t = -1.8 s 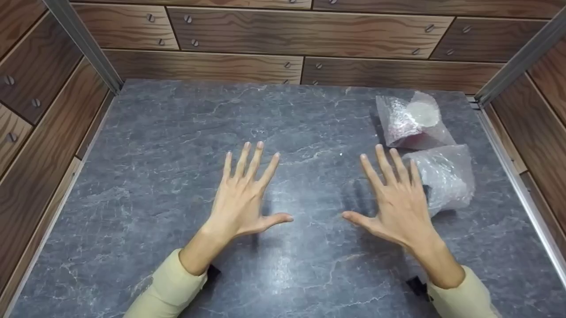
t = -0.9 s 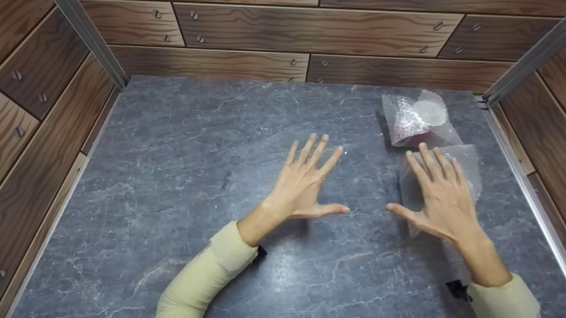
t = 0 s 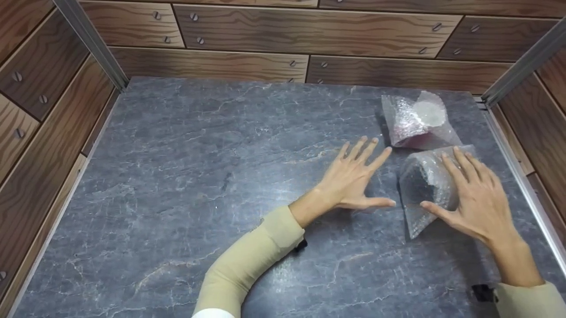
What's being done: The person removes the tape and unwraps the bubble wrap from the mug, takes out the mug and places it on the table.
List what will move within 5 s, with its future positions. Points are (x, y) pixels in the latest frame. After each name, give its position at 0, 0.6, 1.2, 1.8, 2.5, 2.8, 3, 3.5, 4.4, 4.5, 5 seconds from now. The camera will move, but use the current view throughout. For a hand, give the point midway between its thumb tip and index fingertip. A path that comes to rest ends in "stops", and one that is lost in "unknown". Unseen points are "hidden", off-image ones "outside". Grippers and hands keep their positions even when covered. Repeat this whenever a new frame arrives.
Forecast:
dark mug wrapped in bubble wrap: (433, 183) (433, 183) (433, 183) (444, 183) (442, 183) (440, 184) (438, 184) (428, 184) (412, 183) (408, 183) (398, 181)
right hand: (435, 183) (446, 186) (454, 186) (452, 188) (449, 187) (446, 187) (443, 187) (434, 186) (419, 184) (416, 183) (405, 183)

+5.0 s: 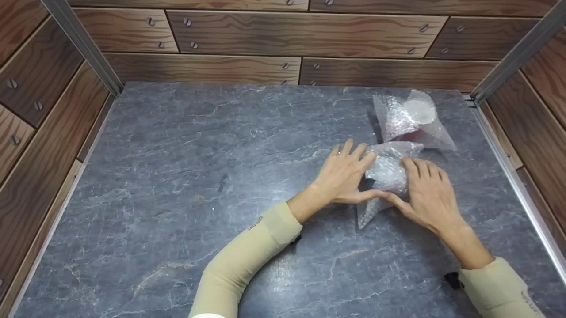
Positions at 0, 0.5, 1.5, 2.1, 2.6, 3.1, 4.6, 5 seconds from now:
dark mug wrapped in bubble wrap: (386, 174) (376, 173) (356, 171) (340, 169) (327, 166) (313, 167) stops
left hand: (384, 178) (374, 177) (353, 174) (338, 172) (325, 170) (310, 170) (305, 175) (305, 174)
right hand: (398, 179) (388, 179) (369, 178) (355, 176) (341, 175) (328, 174) (337, 174) (346, 175)

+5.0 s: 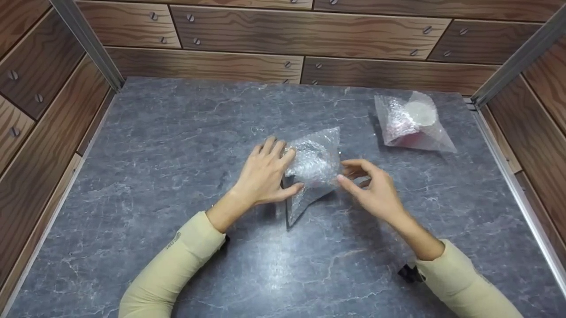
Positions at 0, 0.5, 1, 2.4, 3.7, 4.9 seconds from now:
right hand: (346, 175) (347, 181) (342, 183) (328, 185) stops

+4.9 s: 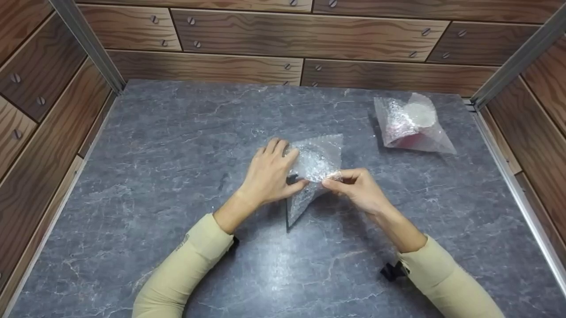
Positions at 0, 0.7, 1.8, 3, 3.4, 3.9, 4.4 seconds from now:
left hand: (308, 173) (311, 170) (304, 172) (302, 145) (300, 136) (297, 126) (295, 121)

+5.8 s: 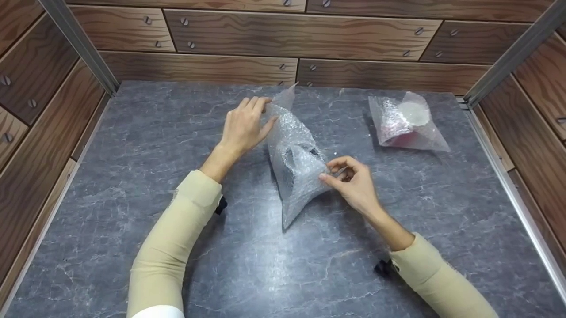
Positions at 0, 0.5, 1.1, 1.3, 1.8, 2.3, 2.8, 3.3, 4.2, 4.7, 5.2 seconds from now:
left hand: (282, 115) (282, 119) (289, 151) (292, 158) (297, 170) stops
right hand: (331, 176) (331, 176) (331, 176) (332, 176) (331, 176) (330, 174) (331, 177) (336, 184) (343, 198) (341, 212) (338, 223)

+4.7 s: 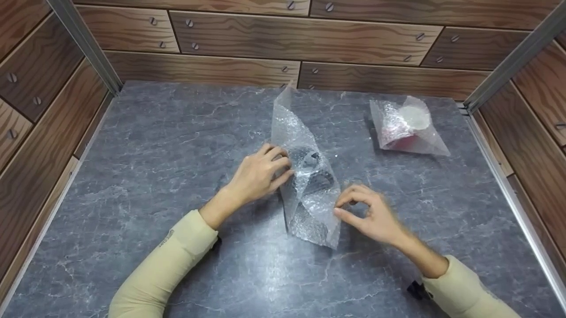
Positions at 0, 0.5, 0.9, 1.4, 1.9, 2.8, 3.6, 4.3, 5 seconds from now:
left hand: (300, 173) (300, 173) (300, 173) (300, 173) (299, 173) (300, 173) (310, 167) (319, 164) (319, 164)
right hand: (341, 213) (338, 225) (335, 231) (332, 233) (336, 223) (332, 178) (326, 177) stops

